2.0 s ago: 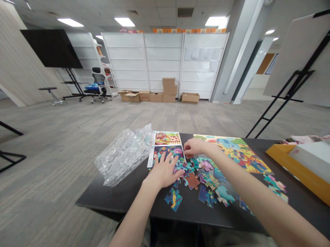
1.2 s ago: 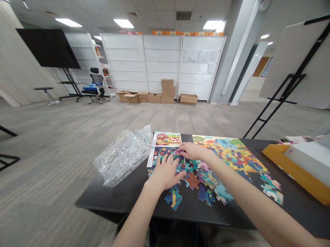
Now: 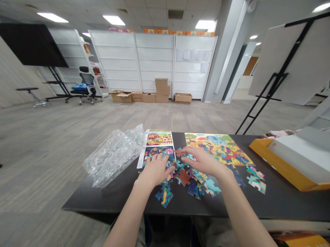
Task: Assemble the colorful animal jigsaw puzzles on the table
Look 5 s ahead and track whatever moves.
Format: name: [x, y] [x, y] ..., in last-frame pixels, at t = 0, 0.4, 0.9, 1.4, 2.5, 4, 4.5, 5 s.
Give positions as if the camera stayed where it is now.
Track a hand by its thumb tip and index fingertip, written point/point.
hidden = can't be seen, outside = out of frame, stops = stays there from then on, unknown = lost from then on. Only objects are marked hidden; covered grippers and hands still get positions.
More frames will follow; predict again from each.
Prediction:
folded puzzle picture leaflet: [158, 146] [158, 146] [158, 146] [158, 146] [163, 128] [189, 163] [187, 149] [191, 144]
left hand: [173, 166]/[168, 157] [173, 164]/[168, 154] [174, 164]/[167, 156] [174, 165]/[167, 156] [174, 166]/[170, 157] [173, 141]/[162, 129] [176, 156]/[174, 139] [172, 147]/[172, 142]
right hand: [184, 158]/[179, 155] [190, 159]/[186, 155] [170, 137]/[171, 134] [163, 139]/[164, 130] [178, 111]/[180, 113] [206, 141]/[209, 122] [198, 153]/[197, 137] [207, 146]/[207, 146]

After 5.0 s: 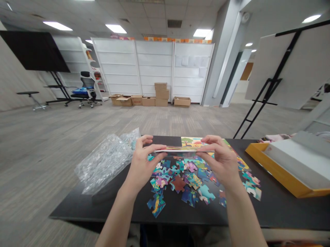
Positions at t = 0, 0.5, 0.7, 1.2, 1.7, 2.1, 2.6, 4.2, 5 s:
folded puzzle picture leaflet: [180, 150] [180, 162] [179, 164] [176, 167] [175, 172] [174, 173] [177, 172] [170, 134] [161, 140]
left hand: [164, 153]/[164, 147] [152, 151]/[157, 137] [155, 166]/[156, 138] [153, 158]/[157, 145] [169, 165]/[169, 166] [170, 166]/[170, 171] [169, 164]/[171, 163] [155, 122]/[152, 127] [152, 126]/[148, 129]
right hand: [198, 152]/[198, 151] [197, 143]/[198, 149] [195, 144]/[196, 147] [191, 146]/[193, 150] [183, 158]/[185, 157] [179, 164]/[178, 163] [187, 155]/[186, 156] [202, 141]/[203, 134] [209, 141]/[205, 137]

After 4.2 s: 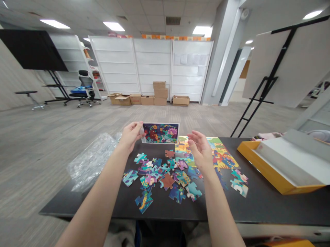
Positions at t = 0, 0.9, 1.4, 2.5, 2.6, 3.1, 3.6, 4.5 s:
folded puzzle picture leaflet: [160, 133] [153, 139] [153, 139] [155, 142] [155, 143] [158, 144] stops
left hand: [144, 121]/[142, 126] [144, 125]/[141, 129] [147, 127]/[142, 129] [148, 134]/[146, 132] [150, 137]/[148, 135] [160, 146]/[158, 136] [156, 151]/[157, 146] [157, 151]/[156, 142]
right hand: [189, 140]/[191, 133] [194, 140]/[192, 136] [193, 140]/[190, 138] [190, 143]/[187, 142] [190, 143]/[187, 142] [190, 143]/[186, 142] [187, 144]/[184, 144] [185, 146]/[182, 146]

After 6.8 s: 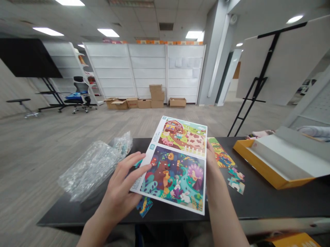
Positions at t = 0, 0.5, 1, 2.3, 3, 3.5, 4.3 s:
folded puzzle picture leaflet: [177, 161] [172, 167] [167, 161] [157, 150] [155, 133] [154, 146] [158, 145]
left hand: [145, 178]/[151, 167] [145, 160]/[149, 151] [148, 162]/[145, 142] [146, 148]/[135, 138] [145, 138]/[142, 132] [146, 146]/[145, 143] [152, 145]/[155, 142]

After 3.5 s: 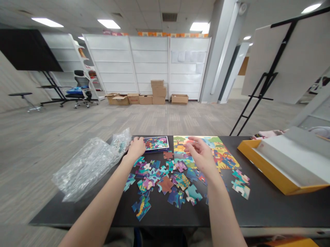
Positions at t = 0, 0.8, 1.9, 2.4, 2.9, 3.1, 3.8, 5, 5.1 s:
left hand: [146, 144]/[145, 141] [152, 143]/[155, 140] [143, 132]/[140, 127] [150, 135]/[148, 133] [144, 131]/[141, 131] [144, 133]/[142, 133] [148, 134]/[145, 132] [156, 181]/[158, 176] [156, 181]/[157, 177]
right hand: [186, 143]/[187, 139] [183, 146]/[182, 144] [173, 149]/[173, 146] [173, 151]/[173, 146] [178, 149]/[179, 142] [178, 149]/[179, 143] [177, 149]/[178, 144] [188, 163]/[189, 163] [194, 163]/[194, 163]

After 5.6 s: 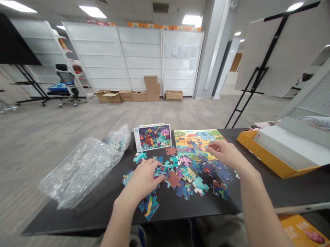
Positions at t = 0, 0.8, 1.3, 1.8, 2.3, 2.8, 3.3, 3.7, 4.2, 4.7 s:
left hand: [163, 174]/[162, 168] [158, 160]/[156, 155] [154, 158]/[152, 153] [166, 160]/[166, 158] [169, 166]/[170, 165] [166, 173]/[167, 170] [155, 169]/[155, 164] [152, 172]/[146, 162] [151, 173]/[146, 164] [161, 170]/[156, 160]
right hand: [206, 147]/[208, 151] [207, 149]/[206, 152] [206, 151]/[204, 152] [205, 151]/[202, 152] [200, 158]/[197, 158] [200, 158]/[198, 159] [198, 159]/[196, 159] [191, 160]/[190, 162] [180, 142]/[180, 140] [165, 133]/[169, 124]

